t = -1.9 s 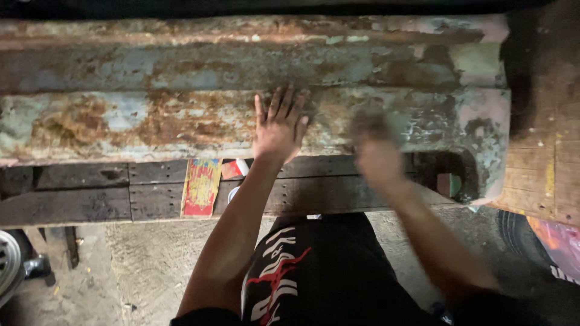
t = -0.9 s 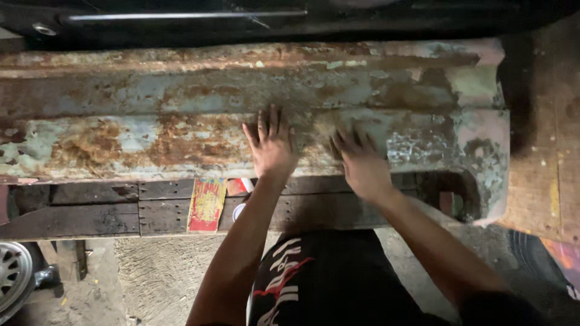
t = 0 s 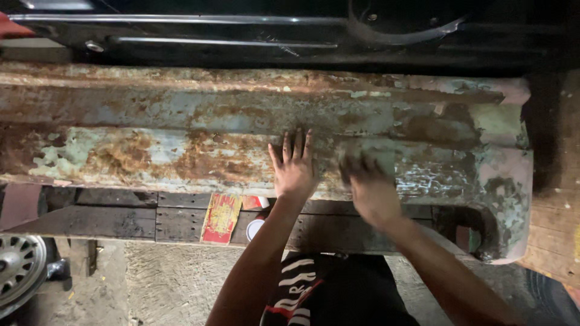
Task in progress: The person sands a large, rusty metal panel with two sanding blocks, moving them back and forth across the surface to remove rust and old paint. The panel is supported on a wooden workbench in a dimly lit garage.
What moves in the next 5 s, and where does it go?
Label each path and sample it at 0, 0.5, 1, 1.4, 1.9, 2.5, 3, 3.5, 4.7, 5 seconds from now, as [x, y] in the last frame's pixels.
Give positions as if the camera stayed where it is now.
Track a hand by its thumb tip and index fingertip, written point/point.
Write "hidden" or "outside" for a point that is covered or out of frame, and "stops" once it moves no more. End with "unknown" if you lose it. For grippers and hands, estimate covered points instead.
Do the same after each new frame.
gray-green sandpaper pad: [368, 166] [370, 168] [357, 178] [360, 182] [365, 178] [376, 149] [380, 150] [373, 161] [367, 150] [374, 162]
left hand: [315, 158]/[307, 131] [316, 155]/[305, 128] [299, 151]/[290, 124] [279, 148]/[269, 123] [281, 150]/[269, 128] stops
right hand: [352, 175]/[347, 151] [350, 175]/[341, 155] [346, 187]/[334, 164] [345, 193]/[335, 169] [353, 185]/[342, 163] [354, 163]/[356, 139] [365, 175]/[361, 144] [358, 172]/[357, 152] [352, 158]/[354, 142] [356, 164]/[357, 148]

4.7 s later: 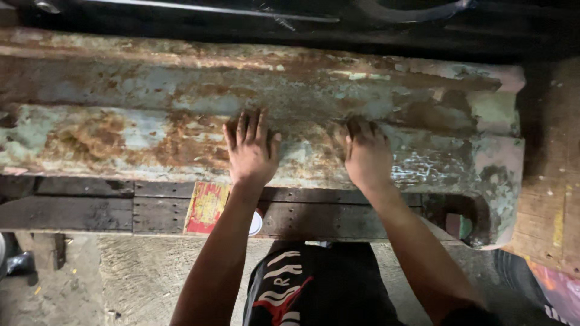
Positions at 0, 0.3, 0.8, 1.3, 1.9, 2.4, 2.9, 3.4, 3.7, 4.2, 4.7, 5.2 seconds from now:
gray-green sandpaper pad: [367, 136] [375, 148] [376, 138] [361, 134] [359, 134] [360, 141] [360, 161] [365, 172] [379, 132] [369, 138] [369, 132] [348, 122]
right hand: [351, 144]/[353, 127] [356, 151]/[358, 133] [357, 145]/[357, 127] [346, 146]/[343, 127] [337, 147]/[334, 125] [343, 161]/[337, 142] [345, 177]/[336, 156] [347, 185]/[339, 161] [354, 140]/[354, 118] [345, 158]/[355, 132] [347, 136]/[346, 113] [332, 133]/[335, 135]

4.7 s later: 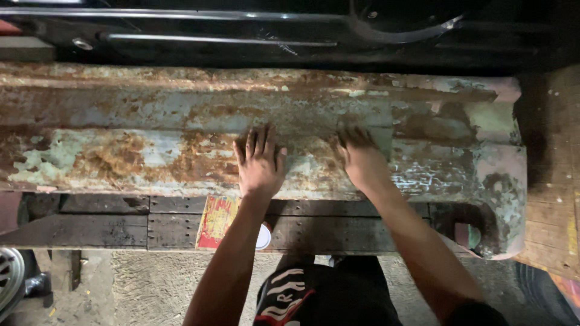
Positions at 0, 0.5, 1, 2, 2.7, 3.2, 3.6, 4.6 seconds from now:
gray-green sandpaper pad: [365, 143] [347, 135] [349, 133] [359, 111] [413, 89] [437, 96] [420, 92] [403, 90]
left hand: [283, 151]/[270, 125] [284, 150]/[269, 124] [283, 150]/[269, 124] [276, 126]/[261, 104] [277, 128]/[264, 104] [289, 116]/[277, 93] stops
right hand: [346, 147]/[344, 126] [332, 146]/[335, 148] [333, 143]/[334, 141] [349, 122]/[344, 115] [400, 100]/[394, 91] [403, 101]/[405, 92] [402, 103]/[396, 97] [387, 100]/[388, 85]

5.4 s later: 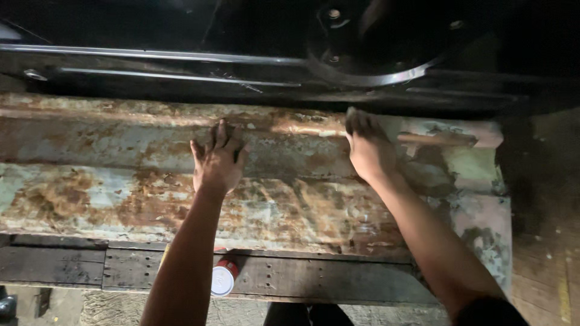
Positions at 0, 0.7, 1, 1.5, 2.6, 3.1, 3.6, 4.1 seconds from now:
gray-green sandpaper pad: [370, 125] [380, 122] [375, 120] [364, 159] [351, 122] [355, 120] [348, 129] [355, 137]
left hand: [250, 147]/[239, 126] [246, 146]/[235, 122] [244, 147]/[234, 122] [324, 180]/[335, 150] [353, 138]/[358, 126] [359, 136]/[367, 114] [355, 148]/[360, 125] [353, 158]/[363, 139]
right hand: [350, 133]/[353, 112] [356, 129]/[358, 111] [354, 126]/[358, 111] [348, 185]/[360, 152] [426, 185]/[437, 165] [424, 185]/[434, 167] [423, 185]/[433, 168] [416, 178]/[432, 170]

